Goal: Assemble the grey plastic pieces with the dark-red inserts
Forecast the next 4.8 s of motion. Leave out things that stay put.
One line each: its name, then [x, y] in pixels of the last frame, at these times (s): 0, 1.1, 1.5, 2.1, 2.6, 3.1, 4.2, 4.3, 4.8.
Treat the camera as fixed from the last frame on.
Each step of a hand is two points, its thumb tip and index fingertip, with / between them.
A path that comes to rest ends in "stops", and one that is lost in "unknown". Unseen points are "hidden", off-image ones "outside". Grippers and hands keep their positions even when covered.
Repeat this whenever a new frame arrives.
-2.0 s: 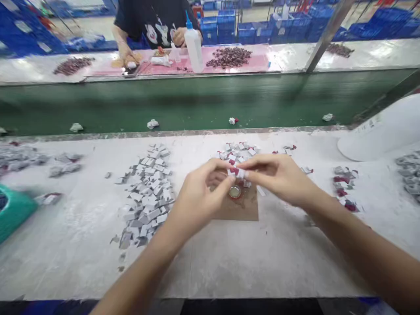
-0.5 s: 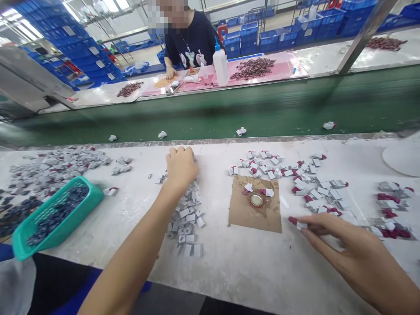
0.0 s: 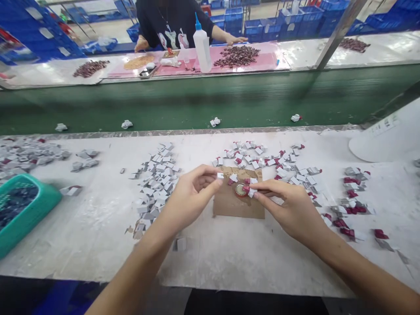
grey piece with dark-red insert: [249, 191] [252, 188] [247, 145] [262, 122] [247, 121] stops
grey piece with dark-red insert: [295, 118] [295, 118] [265, 119] [276, 165] [283, 209] [283, 207] [250, 190] [253, 186] [259, 183]
small grey plastic piece: [220, 176] [245, 186] [241, 146] [242, 133] [243, 123] stops
small grey plastic piece: hidden hidden hidden hidden hidden [183, 164] [227, 189] [228, 188] [245, 184]
left hand: [225, 178]/[224, 177] [254, 190]/[256, 186] [242, 148]/[242, 148] [258, 123]/[257, 124] [179, 172]/[192, 167] [188, 162]/[185, 167] [235, 192]/[231, 188] [237, 191]/[233, 186] [255, 188]/[251, 182]
right hand: [255, 192]/[245, 189] [253, 189]/[248, 184] [263, 124]/[259, 116] [264, 168]/[274, 167] [281, 212]/[283, 213] [287, 211]/[280, 206] [251, 192]/[248, 186] [254, 188]/[252, 179] [262, 184]/[257, 176]

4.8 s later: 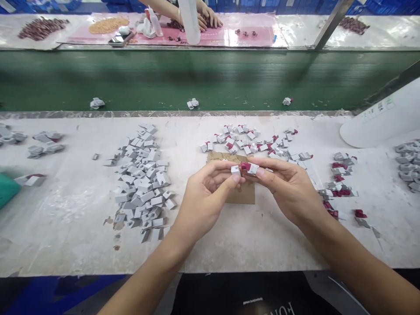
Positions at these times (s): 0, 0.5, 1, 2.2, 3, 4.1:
grey piece with dark-red insert: [250, 167] [251, 168] [248, 102] [121, 86] stops
grey piece with dark-red insert: [287, 101] [287, 101] [266, 99] [268, 191] [238, 175] [256, 161]
small grey plastic piece: [235, 170] [239, 170] hidden [117, 88] stops
small grey plastic piece: hidden hidden hidden hidden [199, 177] [236, 166]
left hand: [245, 174]/[241, 168] [249, 173]/[248, 169] [245, 106]/[246, 103] [157, 162]/[159, 162] [204, 180]/[201, 176] [242, 172]/[240, 168]
right hand: [253, 169]/[247, 161] [252, 172]/[244, 167] [263, 102]/[257, 98] [270, 195]/[265, 190] [242, 177]/[235, 170] [256, 164]/[249, 156]

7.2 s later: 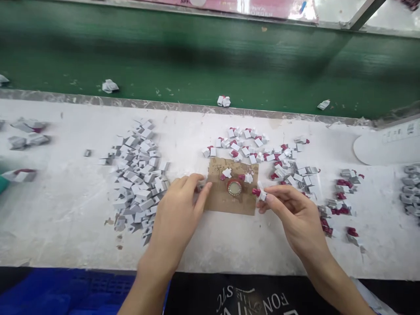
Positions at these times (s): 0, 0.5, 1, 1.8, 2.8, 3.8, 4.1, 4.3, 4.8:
grey piece with dark-red insert: [260, 194] [240, 188] [251, 187] [252, 185] [254, 96] [228, 99] stops
grey piece with dark-red insert: [324, 105] [324, 105] [324, 105] [324, 105] [277, 153] [269, 211] [269, 202] [270, 201] [256, 196]
small grey plastic piece: [201, 185] [206, 188] [219, 180] [243, 181] hidden [222, 99] stops
small grey plastic piece: hidden hidden hidden hidden hidden [198, 172] [200, 178] [204, 177] [211, 182]
left hand: [208, 186]/[207, 184] [210, 192]/[208, 185] [226, 183]/[224, 177] [251, 184]/[252, 176] [247, 102]/[248, 98] [196, 176]/[196, 172] [202, 179]/[203, 178] [202, 180]/[203, 178] [217, 184]/[209, 181]
right hand: [265, 193]/[264, 193] [252, 194]/[246, 193] [259, 187]/[258, 186] [256, 179]/[256, 180] [274, 160]/[274, 153] [272, 213]/[267, 212] [271, 207]/[272, 208] [273, 205]/[266, 200] [259, 199]/[255, 190]

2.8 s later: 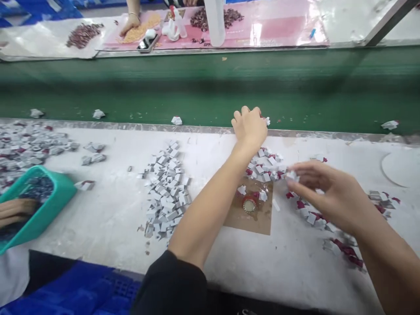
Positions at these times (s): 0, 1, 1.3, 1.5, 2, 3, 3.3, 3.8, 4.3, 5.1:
grey piece with dark-red insert: [267, 121] [114, 118] stops
grey piece with dark-red insert: [291, 175] [285, 233] [285, 223] [286, 223] [271, 219] [271, 211] [268, 216] [258, 139] [271, 123] [204, 128]
grey piece with dark-red insert: [390, 125] [390, 125] [390, 125] [390, 125] [390, 125] [390, 125] [390, 125] [390, 125] [290, 156] [285, 220]
small grey plastic piece: hidden [217, 190] [220, 195] [223, 195] [230, 201] [256, 206] [260, 211] [253, 139] [235, 135] [200, 128]
left hand: [261, 122]/[262, 119] [215, 192]/[214, 188] [220, 195]/[220, 193] [220, 195]/[220, 193] [233, 201]/[226, 197] [261, 206]/[264, 197] [264, 211]/[269, 206] [254, 141]/[256, 139] [263, 121]/[263, 120] [185, 202]/[181, 201]
right hand: [288, 181]/[288, 172] [289, 234]/[283, 233] [287, 227]/[288, 228] [289, 225]/[282, 219] [274, 219]/[269, 209] [274, 203]/[269, 196] [270, 209]/[265, 205] [289, 130]/[277, 114] [287, 160]/[280, 153] [289, 223]/[284, 211]

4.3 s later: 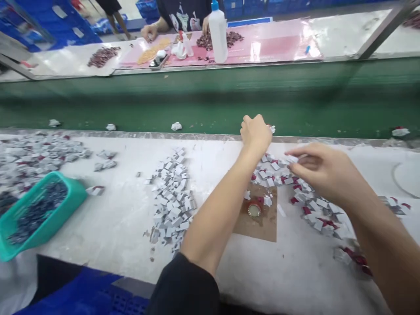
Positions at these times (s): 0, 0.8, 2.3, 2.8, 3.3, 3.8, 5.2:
grey piece with dark-red insert: [272, 129] [150, 153] stops
grey piece with dark-red insert: [291, 159] [290, 221] [266, 217] [267, 222] [272, 189] [275, 127] [224, 147]
grey piece with dark-red insert: [400, 132] [400, 132] [400, 132] [400, 132] [400, 132] [302, 127] [279, 234]
small grey plastic piece: [227, 147] [147, 152] stops
small grey plastic piece: hidden hidden [251, 211] [261, 217] [263, 187] hidden [187, 133]
left hand: [265, 128]/[265, 126] [191, 207]/[187, 206] [255, 213]/[254, 203] [268, 217]/[267, 210] [263, 188]/[265, 186] [270, 129]/[271, 128] [277, 229]/[272, 229]
right hand: [290, 164]/[283, 158] [295, 227]/[290, 215] [275, 213]/[272, 204] [274, 215]/[271, 207] [281, 180]/[274, 171] [294, 132]/[293, 125] [279, 244]/[278, 234]

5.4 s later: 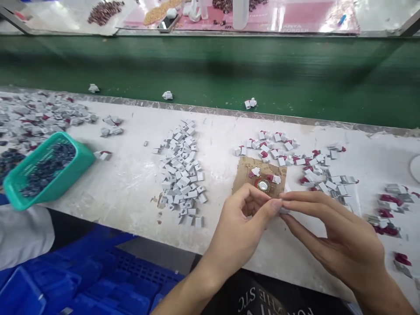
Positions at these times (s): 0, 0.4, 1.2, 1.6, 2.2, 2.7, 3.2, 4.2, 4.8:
grey piece with dark-red insert: [283, 208] [291, 206] [280, 185] [278, 185] [296, 172] [302, 170] [287, 92] [290, 79] [290, 79]
small grey plastic piece: hidden hidden [237, 180] [250, 176] [284, 169] [296, 165] [283, 91] [285, 82] [285, 82]
left hand: [289, 200]/[275, 208] [209, 192]/[206, 184] [226, 185]/[231, 181] [239, 184]/[243, 177] [283, 177]/[285, 170] [284, 181]/[289, 179] [276, 100]/[277, 101] [240, 150]/[235, 140] [234, 186]/[233, 163]
right hand: [288, 218]/[279, 208] [301, 215]/[292, 207] [284, 191]/[276, 184] [284, 191]/[277, 185] [294, 173]/[290, 168] [293, 179]/[289, 172] [344, 155]/[339, 154] [350, 154]/[340, 139] [372, 212]/[378, 193]

